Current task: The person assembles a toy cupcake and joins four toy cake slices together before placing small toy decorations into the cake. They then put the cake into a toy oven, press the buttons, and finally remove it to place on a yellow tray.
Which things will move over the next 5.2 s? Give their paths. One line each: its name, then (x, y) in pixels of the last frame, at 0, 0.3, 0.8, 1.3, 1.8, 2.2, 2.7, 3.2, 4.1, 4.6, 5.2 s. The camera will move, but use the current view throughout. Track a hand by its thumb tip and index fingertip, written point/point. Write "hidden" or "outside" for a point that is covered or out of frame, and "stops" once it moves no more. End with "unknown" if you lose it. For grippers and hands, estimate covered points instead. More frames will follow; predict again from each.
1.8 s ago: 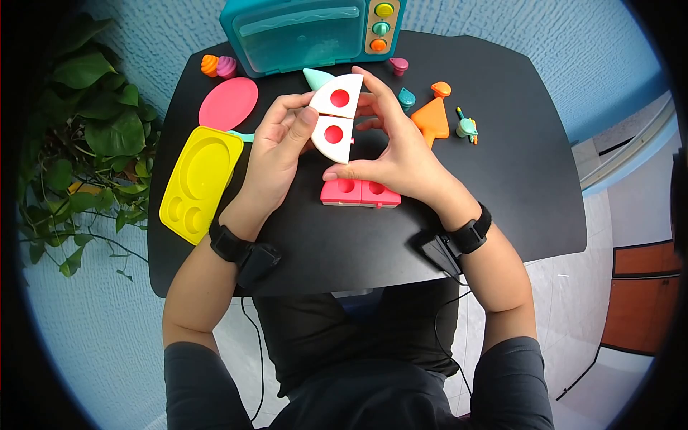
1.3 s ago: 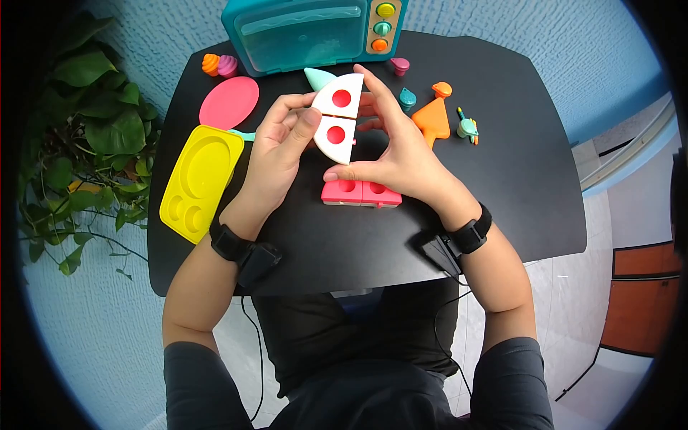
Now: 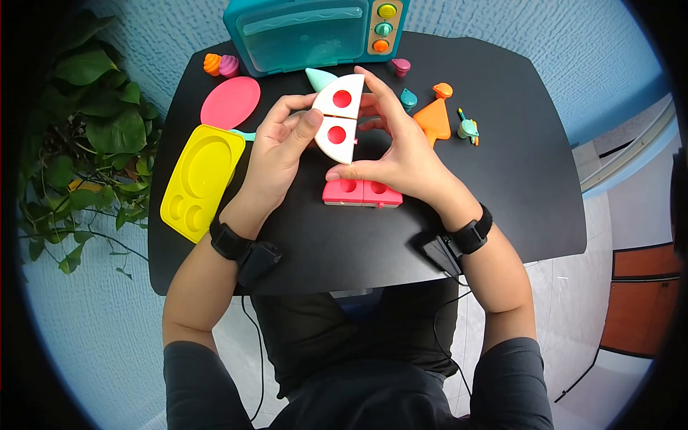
pink and white toy cake slice: (341, 98) (341, 98) (342, 98) (343, 97) (343, 98) (341, 98) (324, 89) (305, 106) (313, 118) stops
pink and white toy cake slice: (337, 137) (337, 137) (337, 136) (340, 136) (339, 137) (337, 136) (335, 125) (348, 102) stops
left hand: (311, 110)/(320, 101) (311, 111)/(320, 101) (313, 109)/(321, 101) (316, 112)/(325, 98) (318, 111)/(326, 103) (315, 111)/(321, 100) (305, 106)/(309, 95) (321, 122)/(315, 93) (333, 131)/(323, 107) stops
right hand: (331, 181)/(358, 70) (330, 181)/(358, 69) (334, 176)/(357, 69) (334, 177)/(360, 70) (335, 178)/(356, 71) (333, 175)/(356, 65) (336, 161)/(344, 77) (355, 111)/(359, 81) stops

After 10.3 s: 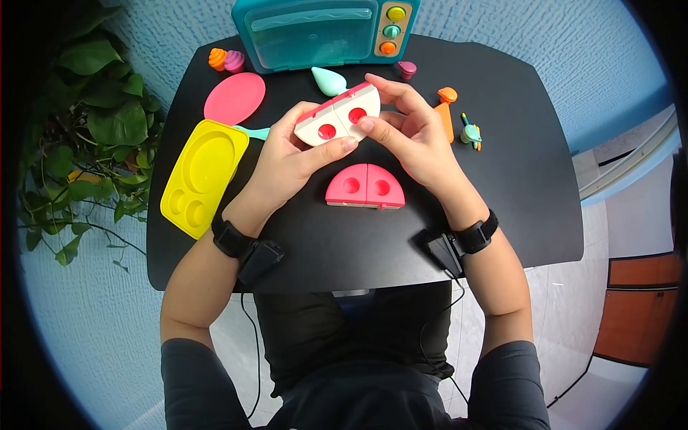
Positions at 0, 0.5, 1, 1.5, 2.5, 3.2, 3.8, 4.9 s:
pink and white toy cake slice: (320, 125) (320, 124) (320, 124) (294, 106) (304, 125) (330, 147) (333, 155) (328, 155)
pink and white toy cake slice: hidden (357, 108) (356, 109) (327, 86) (309, 90) (326, 108) (330, 117) (328, 117)
pink toy cake half (two joined slices): (365, 186) (365, 186) (365, 186) (365, 186) (375, 112) (367, 125) (371, 133) (368, 134)
left hand: (347, 140)/(339, 117) (348, 139)/(337, 117) (347, 140)/(338, 116) (323, 116)/(302, 85) (313, 105)/(306, 76) (342, 129)/(329, 95) (348, 128)/(343, 102) (348, 127)/(340, 93)

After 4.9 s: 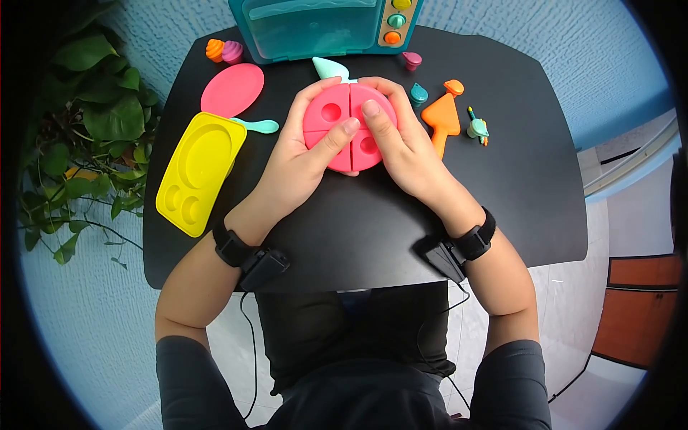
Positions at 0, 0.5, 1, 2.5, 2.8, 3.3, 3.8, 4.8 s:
left hand: (350, 119)/(342, 84) (358, 133)/(341, 83) (360, 136)/(342, 84) (364, 144)/(344, 84) stops

